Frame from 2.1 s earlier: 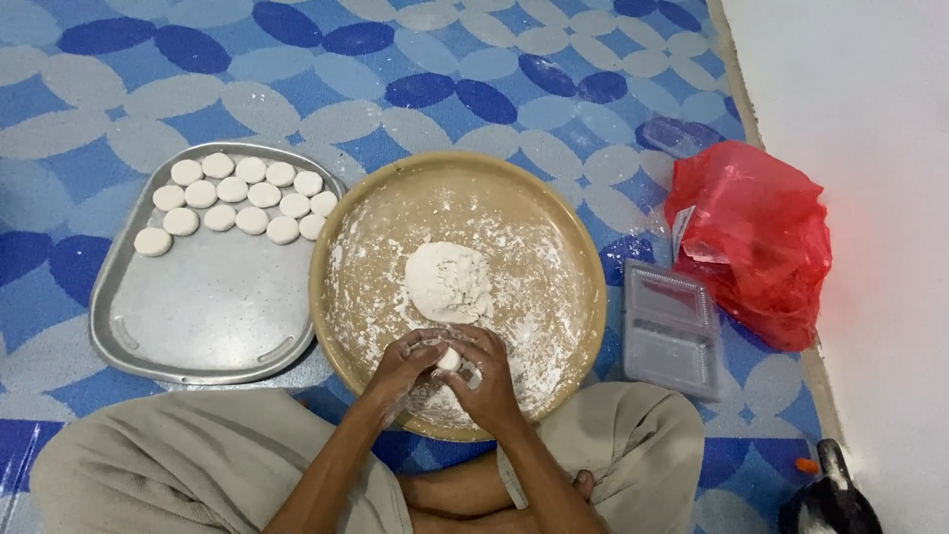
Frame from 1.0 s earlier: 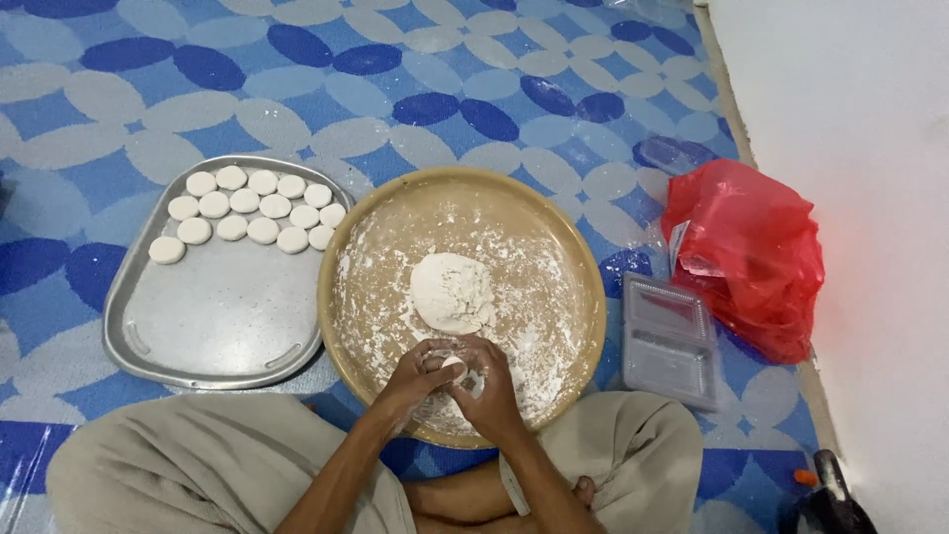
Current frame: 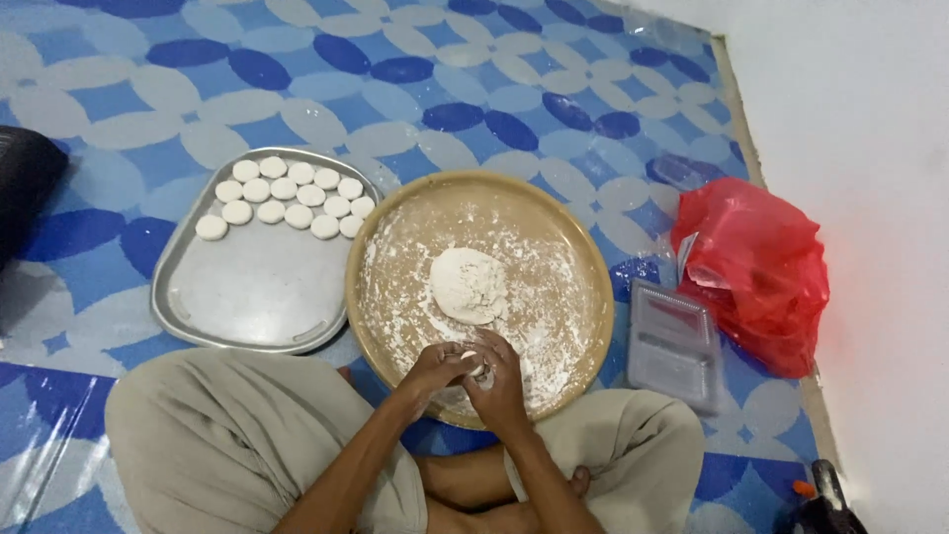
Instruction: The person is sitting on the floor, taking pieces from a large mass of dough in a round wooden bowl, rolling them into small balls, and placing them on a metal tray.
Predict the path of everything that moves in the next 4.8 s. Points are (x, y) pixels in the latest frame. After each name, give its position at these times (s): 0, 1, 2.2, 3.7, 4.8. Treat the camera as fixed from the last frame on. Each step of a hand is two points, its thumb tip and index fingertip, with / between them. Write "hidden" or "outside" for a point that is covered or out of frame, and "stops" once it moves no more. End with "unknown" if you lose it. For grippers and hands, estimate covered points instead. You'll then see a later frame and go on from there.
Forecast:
small white dough disc: (473, 363) (467, 343) (469, 345) (468, 346) (474, 342)
left hand: (476, 354)/(473, 358) (463, 336)/(459, 336) (471, 341)/(467, 337) (466, 351)/(464, 343) (467, 352)/(466, 343)
right hand: (462, 371)/(470, 347) (477, 354)/(480, 350) stops

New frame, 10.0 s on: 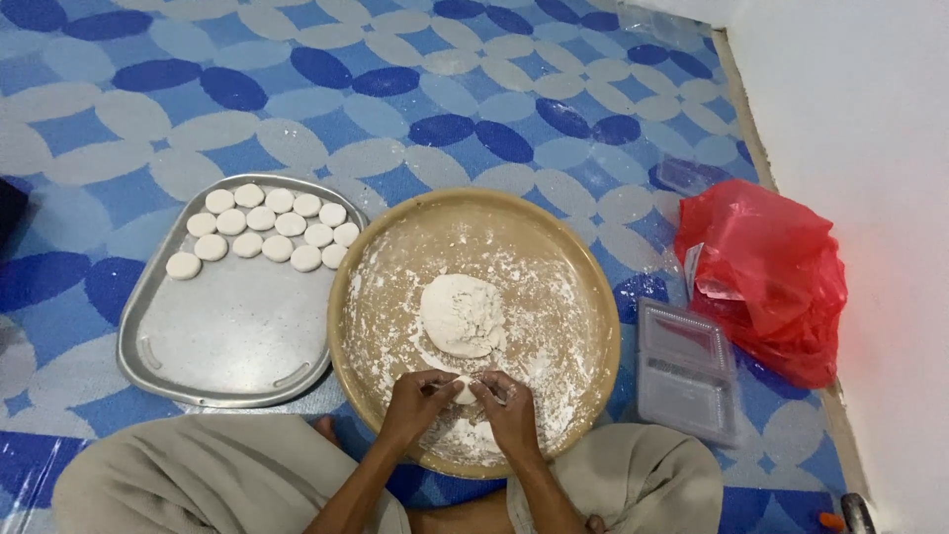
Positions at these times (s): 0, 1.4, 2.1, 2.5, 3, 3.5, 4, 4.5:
left hand: (460, 389)/(459, 388) (462, 390)/(468, 395) (461, 388)/(467, 393) (450, 378)/(455, 378) (454, 386)/(463, 388) (455, 398)/(456, 384) (439, 372)/(441, 365) (440, 373)/(444, 369)
right hand: (473, 388)/(479, 376) (453, 415)/(462, 375) (453, 412)/(461, 374) (453, 409)/(462, 372) (449, 414)/(458, 369) (467, 406)/(470, 370) (475, 412)/(481, 375) (470, 395)/(476, 379)

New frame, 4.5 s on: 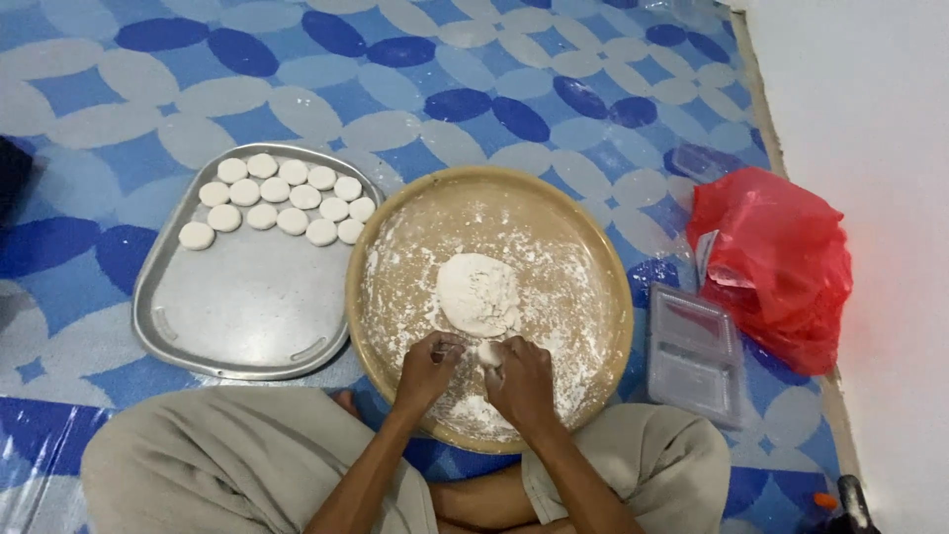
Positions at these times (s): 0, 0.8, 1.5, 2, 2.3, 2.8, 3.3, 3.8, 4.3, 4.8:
small white dough disc: (489, 353) (515, 354) (506, 356) (515, 345) (511, 352) (515, 355) (513, 362) (525, 362) (515, 362) (527, 354)
left hand: (457, 348)/(460, 344) (467, 369)/(474, 363) stops
right hand: (486, 369)/(492, 354) (518, 365)/(523, 345) (534, 351)/(538, 339) (524, 356)/(524, 345) (525, 361)/(524, 345) (512, 376)/(518, 350) (530, 360)/(532, 346) (529, 360)/(533, 350) (509, 377)/(518, 355) (531, 360)/(537, 348)

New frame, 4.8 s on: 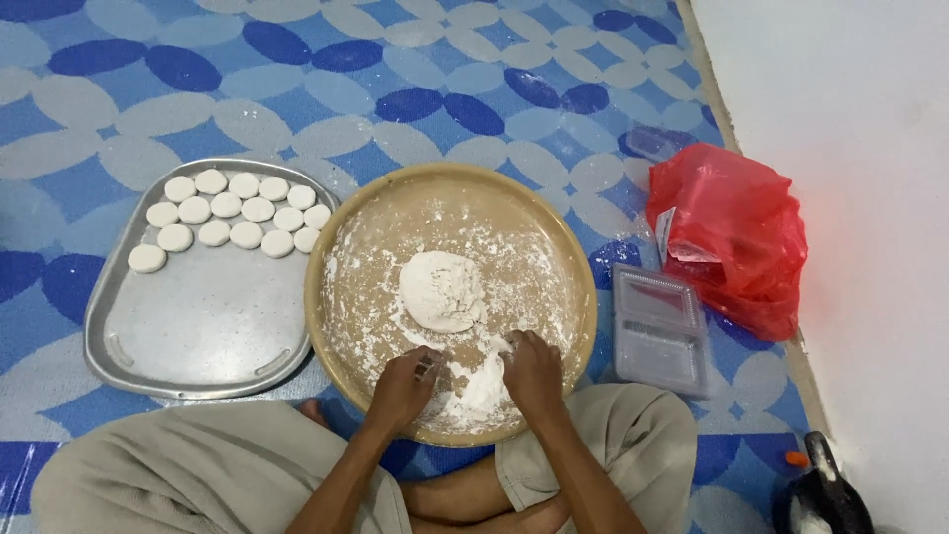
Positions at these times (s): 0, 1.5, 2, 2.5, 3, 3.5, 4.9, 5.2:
small white dough disc: (500, 349) (477, 365) (471, 367) (463, 375) (453, 361) (458, 366) (454, 357) (450, 363)
left hand: (435, 371)/(443, 364) (429, 358)/(435, 350) (424, 357)/(431, 350) (430, 367)/(435, 353) (450, 373)/(454, 363) (452, 381)/(450, 369) (450, 373)/(448, 355) (434, 362)/(437, 358)
right hand: (503, 355)/(510, 342) (479, 377)/(487, 352) (474, 375)/(481, 360) (470, 387)/(476, 356) (466, 379)/(467, 347) (467, 360)/(467, 362) (464, 363)/(464, 359) (457, 369)/(455, 359)

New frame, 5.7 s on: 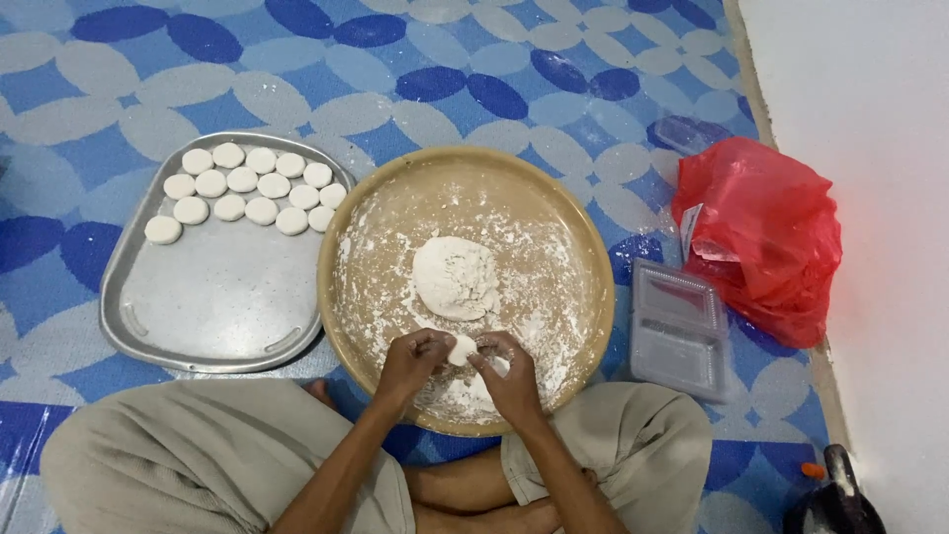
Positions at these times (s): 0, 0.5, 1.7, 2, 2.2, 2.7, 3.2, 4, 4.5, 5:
small white dough disc: (461, 350) (460, 345) (310, 277) (282, 261) (257, 251) (230, 234) hidden hidden hidden (174, 217)
left hand: (451, 343)/(452, 341) (454, 343)/(453, 337) (341, 294)/(345, 284) (319, 278)/(321, 276) (295, 270)/(295, 269) (244, 244)/(248, 241) (274, 264)/(242, 235) (306, 271)/(238, 233) (282, 261)/(214, 225) (309, 271)/(281, 219)
right hand: (470, 357)/(478, 346) (475, 351)/(479, 341) (334, 314)/(332, 266) (305, 293)/(304, 253) (282, 273)/(271, 245) (256, 258)/(247, 230) (274, 248)/(267, 225) (484, 277)/(488, 253) (475, 303)/(497, 262) (454, 305)/(478, 252)

